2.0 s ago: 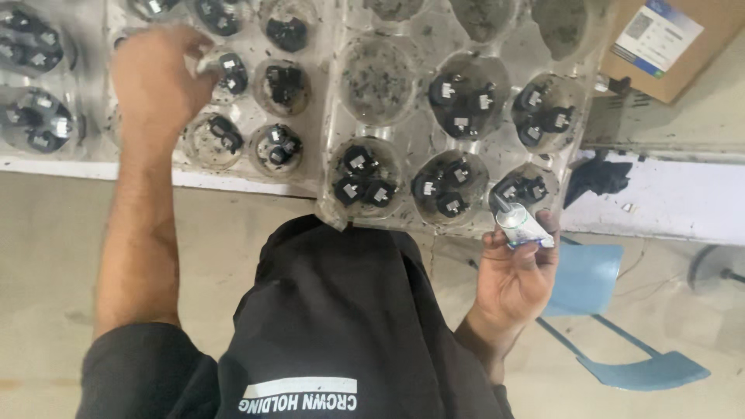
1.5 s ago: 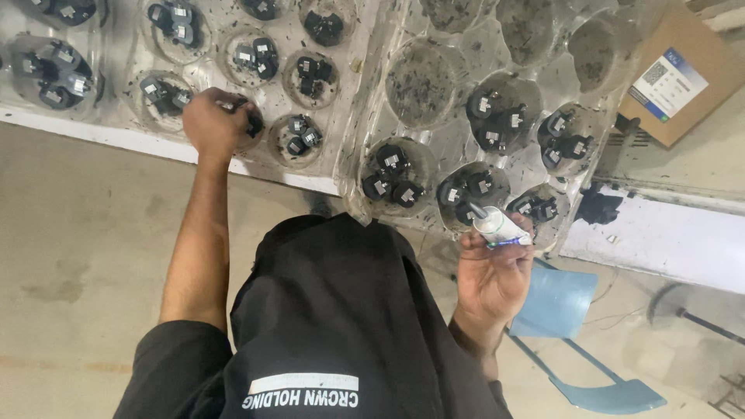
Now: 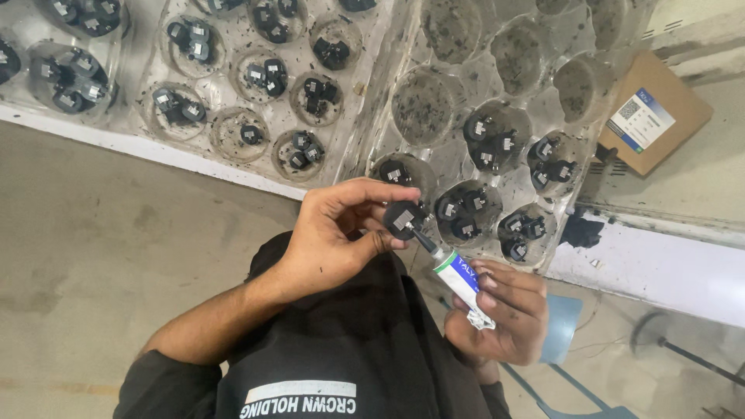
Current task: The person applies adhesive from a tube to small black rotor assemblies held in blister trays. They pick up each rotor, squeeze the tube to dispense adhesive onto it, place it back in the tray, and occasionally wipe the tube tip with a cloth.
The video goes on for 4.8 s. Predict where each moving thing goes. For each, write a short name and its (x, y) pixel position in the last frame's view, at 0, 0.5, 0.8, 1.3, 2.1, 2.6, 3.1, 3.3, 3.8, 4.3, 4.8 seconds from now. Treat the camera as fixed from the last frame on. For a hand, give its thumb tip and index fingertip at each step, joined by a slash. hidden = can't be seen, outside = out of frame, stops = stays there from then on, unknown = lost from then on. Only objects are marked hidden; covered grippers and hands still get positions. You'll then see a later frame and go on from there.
white adhesive tube: (458, 277) (463, 279) (463, 277) (491, 285) (462, 278) (522, 283) (520, 280) (507, 270) (502, 234) (484, 278) (464, 280)
small black rotor: (403, 219) (407, 218) (404, 215) (417, 234) (408, 236) (413, 92) stops
small black rotor: (251, 135) (251, 135) (251, 135) (251, 135) (251, 135) (251, 135) (251, 135) (251, 135) (266, 129) (406, 216) (408, 221)
left hand: (391, 231)/(411, 195) (400, 236)/(417, 195) (398, 236)/(414, 191) (412, 252)/(428, 210) (393, 243)/(417, 222) (403, 103)/(416, 73) (346, 78)/(353, 59) (246, 125)/(253, 106) (279, 138)/(275, 113) (398, 228)/(411, 192) (389, 235)/(415, 198)
right hand: (463, 302)/(484, 293) (467, 295)/(488, 295) (463, 307)/(493, 294) (499, 297)/(526, 301) (465, 287)/(488, 294) (530, 298)/(558, 299) (526, 295)/(552, 294) (514, 283)/(537, 279) (520, 251)/(533, 230) (484, 292)/(521, 294) (453, 280)/(489, 297)

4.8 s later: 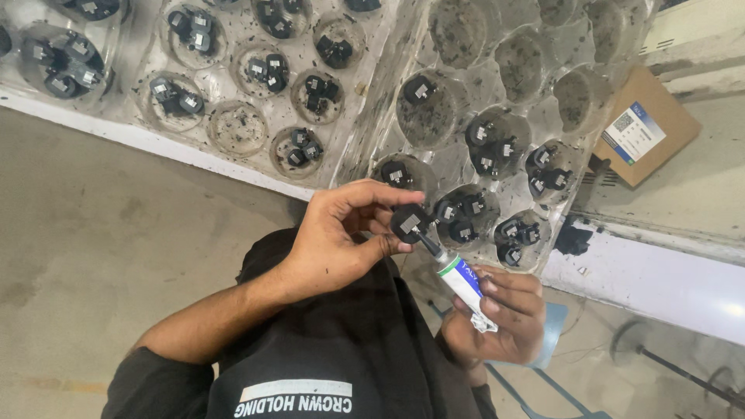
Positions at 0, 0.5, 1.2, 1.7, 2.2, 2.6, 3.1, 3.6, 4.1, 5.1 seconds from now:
white adhesive tube: (461, 283) (463, 285) (459, 279) (468, 277) (468, 276) (521, 279) (528, 292) (529, 277) (506, 258) (457, 265)
small black rotor: (409, 222) (410, 224) (411, 227) (418, 234) (414, 234) (409, 136) (438, 124) stops
small black rotor: (257, 69) (257, 69) (257, 69) (257, 69) (257, 69) (257, 69) (257, 69) (256, 69) (255, 70) (389, 203)
left hand: (389, 236)/(417, 200) (398, 241)/(420, 204) (410, 248)/(423, 207) (407, 246)/(426, 216) (400, 241)/(425, 220) (403, 157)/(410, 116) (421, 133)/(428, 114) (371, 71)/(383, 41) (253, 84)/(257, 55) (381, 219)/(400, 179)
right hand: (450, 283)/(485, 301) (457, 286)/(487, 304) (457, 285)/(487, 297) (469, 285)/(496, 295) (470, 280)/(495, 293) (525, 293)/(558, 298) (533, 307)/(558, 310) (535, 289)/(559, 293) (516, 269)/(538, 264) (456, 264)/(492, 282)

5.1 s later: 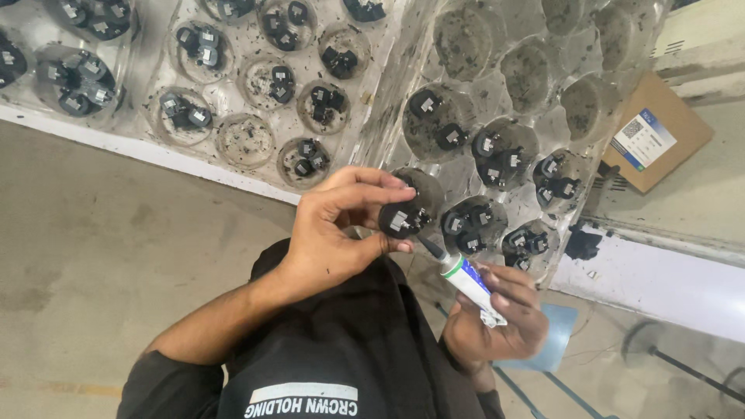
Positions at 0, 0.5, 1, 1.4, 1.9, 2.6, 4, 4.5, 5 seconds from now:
white adhesive tube: (467, 280) (451, 276) (457, 277) (455, 273) (470, 275) (467, 274) (545, 301) (504, 297) (508, 273)
small black rotor: (398, 219) (398, 220) (401, 219) (398, 215) (420, 236) (414, 234) (422, 139) stops
small black rotor: (282, 90) (282, 90) (282, 90) (282, 90) (282, 90) (282, 90) (282, 90) (272, 85) (389, 210)
left hand: (391, 235)/(410, 197) (382, 235)/(406, 198) (387, 235)/(411, 197) (395, 234)/(410, 192) (412, 255)/(430, 222) (403, 243)/(429, 222) (276, 66)/(264, 54) (290, 86)/(262, 84) (394, 230)/(397, 174)
right hand: (466, 280)/(503, 298) (447, 276)/(480, 292) (453, 273)/(485, 292) (453, 275)/(485, 288) (473, 281)/(503, 294) (468, 274)/(497, 290) (551, 313)/(578, 316) (509, 308)/(539, 312) (509, 287)/(534, 282)

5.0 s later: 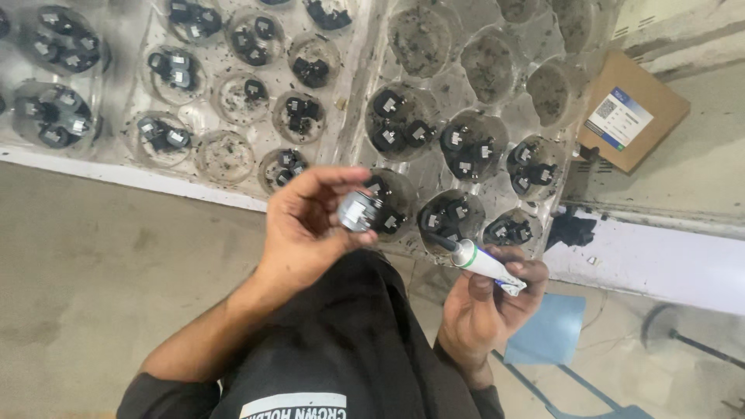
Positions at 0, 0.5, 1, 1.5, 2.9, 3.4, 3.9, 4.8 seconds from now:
white adhesive tube: (483, 263) (447, 285) (442, 288) (443, 292) (497, 286) (485, 285) (490, 267) (479, 263)
small black rotor: (359, 211) (383, 228) (385, 234) (385, 235) (388, 154) hidden hidden hidden
small black rotor: (255, 90) (255, 90) (255, 90) (255, 90) (255, 90) (255, 90) (255, 90) (356, 189)
left hand: (365, 231)/(361, 174) (370, 243)/(387, 203) (376, 254)/(393, 210) (381, 254)/(390, 209) (391, 176)/(391, 132) unknown
right hand: (484, 277)/(511, 270) (443, 287)/(477, 300) (439, 288)/(472, 303) (439, 295)/(471, 307) (495, 290)/(526, 305) (484, 289)/(514, 303) (489, 272)/(518, 281) (477, 276)/(513, 268)

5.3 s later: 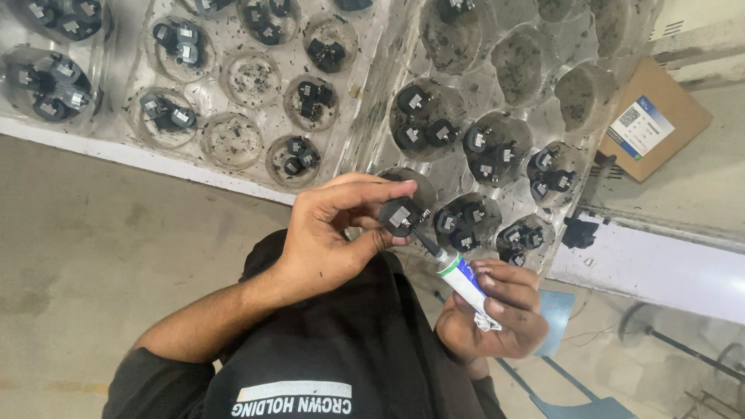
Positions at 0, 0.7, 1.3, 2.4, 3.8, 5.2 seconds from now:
white adhesive tube: (463, 283) (455, 284) (445, 281) (452, 275) (601, 264) (483, 247)
small black rotor: (399, 216) (400, 220) (395, 220) (395, 234) (436, 41) (436, 41)
small black rotor: (307, 91) (307, 91) (307, 91) (307, 91) (307, 91) (313, 108)
left hand: (380, 232)/(408, 189) (383, 237)/(414, 197) (397, 243)/(409, 195) (385, 245)/(412, 218) unknown
right hand: (456, 288)/(494, 302) (453, 300)/(483, 300) (443, 281)/(475, 296) (450, 274)/(485, 290) (599, 267)/(633, 275) (484, 256)/(512, 259)

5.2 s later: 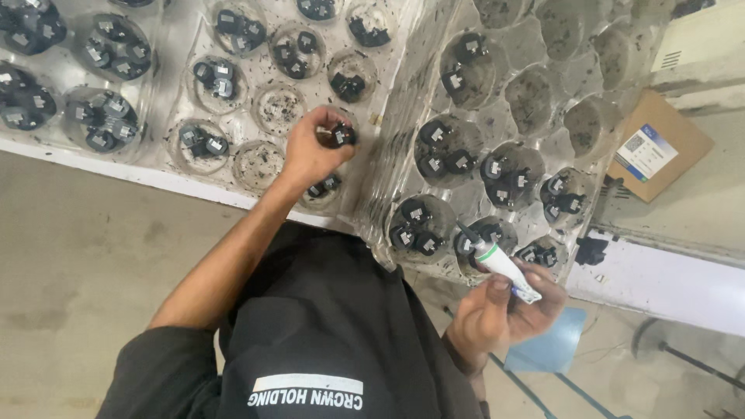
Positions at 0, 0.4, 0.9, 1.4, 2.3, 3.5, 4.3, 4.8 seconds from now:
white adhesive tube: (502, 267) (486, 279) (467, 280) (468, 275) (463, 272) (474, 275) (524, 300) (526, 285)
small black rotor: (338, 136) (394, 212) (409, 217) (415, 215) (413, 223) (425, 237) (485, 95) (488, 94)
left hand: (353, 147)/(344, 124) (392, 228)/(402, 176) (390, 231)/(420, 194) (408, 237)/(427, 194) (415, 241)/(428, 200) (412, 244)/(430, 218) (457, 95)/(469, 83) (294, 44)/(286, 34)
right hand: (502, 275)/(529, 278) (485, 286)/(522, 288) (462, 278)/(498, 296) (464, 274)/(496, 291) (464, 272)/(496, 289) (476, 277)/(508, 292) (522, 303)/(554, 319) (526, 289)/(555, 303)

